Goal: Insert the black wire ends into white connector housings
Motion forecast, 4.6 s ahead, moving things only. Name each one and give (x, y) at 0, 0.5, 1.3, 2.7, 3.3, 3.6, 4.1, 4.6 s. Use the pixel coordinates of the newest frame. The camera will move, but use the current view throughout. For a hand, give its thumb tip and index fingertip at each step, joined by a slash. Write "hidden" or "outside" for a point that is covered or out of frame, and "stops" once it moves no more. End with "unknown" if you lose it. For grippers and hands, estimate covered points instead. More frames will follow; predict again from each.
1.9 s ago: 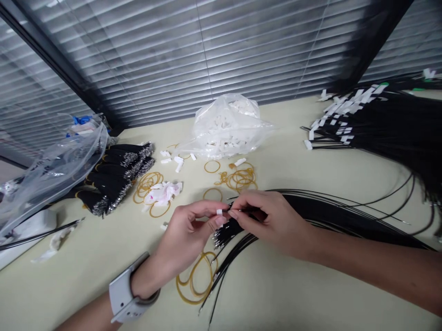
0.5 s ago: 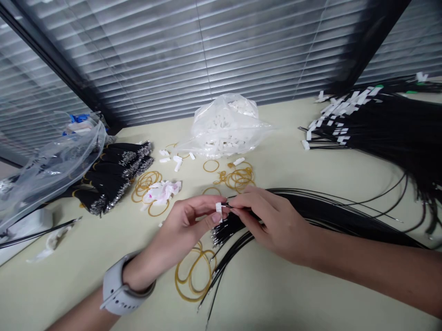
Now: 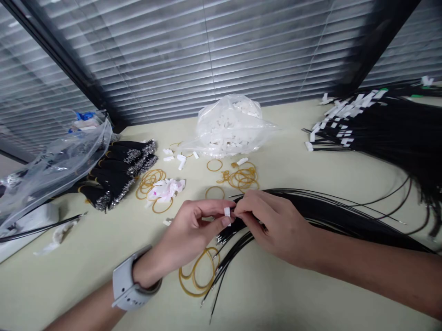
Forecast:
white connector housing: (227, 212) (223, 204) (222, 201) (213, 195) (214, 197) (215, 198) stops
black wire with metal tip: (328, 198) (329, 197) (330, 196) (310, 190) (308, 190) (310, 190) (312, 190) (317, 190)
left hand: (235, 219)/(240, 203) (231, 208)/(234, 199) (229, 204)/(229, 193) (221, 198)/(218, 191) (221, 199)/(219, 192) (222, 199)/(220, 193) (224, 203)/(220, 197) (226, 203)/(221, 197)
right hand: (246, 214)/(240, 218) (262, 216)/(253, 215) (260, 251)/(250, 256) (256, 198)/(253, 204) (262, 201)/(260, 205) (262, 201)/(260, 206) (259, 207)/(257, 211) (255, 205)/(252, 210)

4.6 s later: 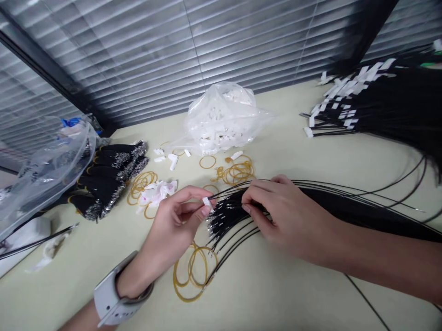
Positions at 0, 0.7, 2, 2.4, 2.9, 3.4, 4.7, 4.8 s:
white connector housing: (207, 202) (214, 206) (216, 208) (208, 195) (207, 195) (210, 196) (219, 206) (219, 206)
black wire with metal tip: hidden hidden hidden hidden hidden (330, 205) (334, 213) (334, 213)
left hand: (217, 205)/(212, 198) (223, 205)/(218, 200) (224, 209)/(220, 204) (214, 198)/(213, 190) (214, 197)/(214, 189) (219, 198)/(216, 189) (226, 210)/(225, 198) (227, 210)/(225, 199)
right hand: (249, 203)/(247, 208) (242, 214)/(237, 216) (240, 219)/(234, 219) (241, 222)/(239, 210) (250, 204)/(243, 199) (244, 200)/(240, 201) (246, 213)/(245, 215) (246, 215)/(246, 216)

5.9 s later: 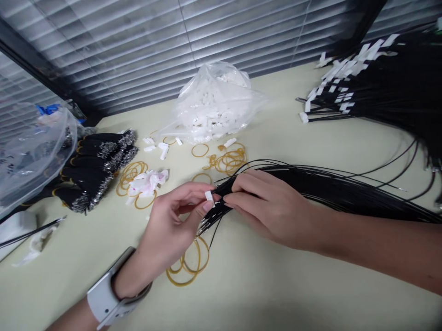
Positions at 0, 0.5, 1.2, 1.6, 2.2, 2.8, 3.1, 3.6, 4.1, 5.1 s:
white connector housing: (209, 198) (212, 200) (204, 188) (269, 84) hidden (212, 166) (187, 173) (192, 186) (195, 197) (205, 209)
black wire with metal tip: (326, 200) (328, 200) (339, 176) (388, 192) hidden (393, 127) (352, 127) (273, 148) (268, 162) hidden
left hand: (217, 202)/(215, 191) (220, 204)/(218, 195) (211, 196)/(208, 180) (260, 232)/(255, 168) (252, 233)/(261, 185) (218, 172)/(217, 159) (199, 175)/(196, 175) (198, 190)/(198, 183) (199, 197)/(203, 196) (210, 208)/(210, 202)
right hand: (237, 203)/(229, 203) (233, 205)/(229, 206) (235, 190)/(231, 162) (267, 106)/(257, 136) unknown

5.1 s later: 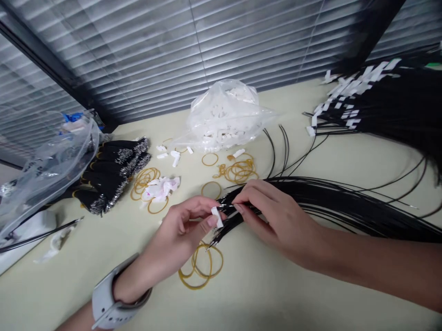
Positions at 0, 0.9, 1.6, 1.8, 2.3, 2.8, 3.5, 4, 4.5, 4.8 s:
white connector housing: (217, 216) (220, 217) (221, 218) (221, 217) (224, 223) (223, 227) (223, 225) (223, 222) (224, 222) (226, 224)
black wire with metal tip: (331, 211) (318, 208) (323, 209) (325, 211) (329, 214) (321, 214) (322, 214) hidden hidden hidden
left hand: (222, 216)/(221, 210) (226, 217)/(227, 212) (227, 218)/(227, 212) (227, 218)/(227, 211) (229, 220)/(230, 215) (230, 224)/(229, 223) (230, 225)/(230, 220) (228, 218)/(230, 213) (231, 222)/(229, 218) (231, 226)/(232, 218)
right hand: (242, 207)/(237, 209) (243, 211)/(242, 215) (243, 215)/(246, 216) (245, 217)/(247, 219) (247, 223)/(248, 226) (247, 231)/(243, 232) (244, 225)/(243, 229) (243, 213)/(241, 218) (240, 210)/(240, 216) (248, 217)/(238, 221)

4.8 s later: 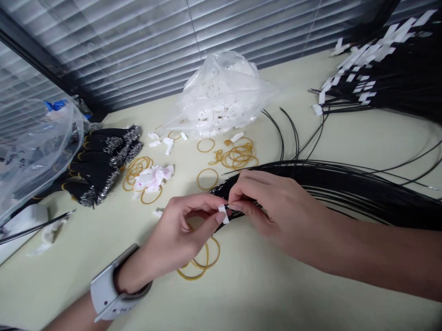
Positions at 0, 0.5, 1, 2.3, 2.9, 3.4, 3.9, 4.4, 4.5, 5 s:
white connector housing: (223, 213) (222, 208) (224, 212) (227, 220) (209, 194) (204, 193) stops
black wire with metal tip: hidden hidden hidden hidden hidden (331, 190) (321, 190) (318, 190) stops
left hand: (228, 215)/(229, 207) (228, 206)/(228, 199) (227, 210)/(232, 202) (231, 219)/(236, 211) (214, 190)/(214, 187) (212, 192)/(211, 187) stops
right hand: (246, 206)/(235, 209) (244, 196)/(240, 200) (247, 204)/(239, 207) (244, 216)/(244, 225) (251, 226)/(231, 222) (251, 204)/(244, 208) (240, 194)/(242, 194) (249, 192)/(250, 195) (248, 192)/(250, 195) (247, 198)/(249, 202)

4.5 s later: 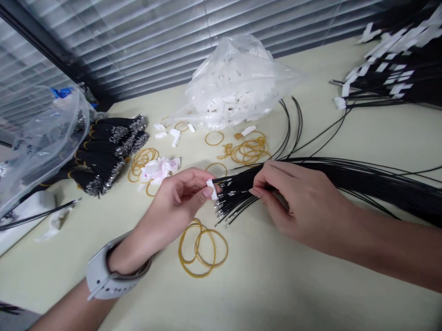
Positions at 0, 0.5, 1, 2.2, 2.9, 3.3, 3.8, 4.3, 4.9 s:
white connector housing: (212, 188) (212, 189) (216, 193) (222, 199) (223, 200) (221, 196) (220, 198) (216, 194) (220, 196)
black wire with metal tip: (345, 190) (344, 191) (347, 191) (351, 195) (349, 196) (349, 198) (353, 199) (352, 201) (354, 194)
left hand: (220, 187)/(218, 183) (219, 187)/(217, 181) (222, 192)/(221, 185) (232, 200)/(228, 190) (229, 202)/(228, 192) (229, 196)/(226, 187) (230, 202)/(230, 189) (223, 195)/(223, 183) (228, 200)/(228, 189)
right hand: (261, 189)/(262, 192) (260, 196)/(262, 200) (254, 194)/(258, 197) (246, 201)/(247, 200) (259, 206)/(254, 211) (249, 202)/(254, 205) (249, 198)/(252, 206) (249, 214)/(246, 213) (252, 197)/(254, 199)

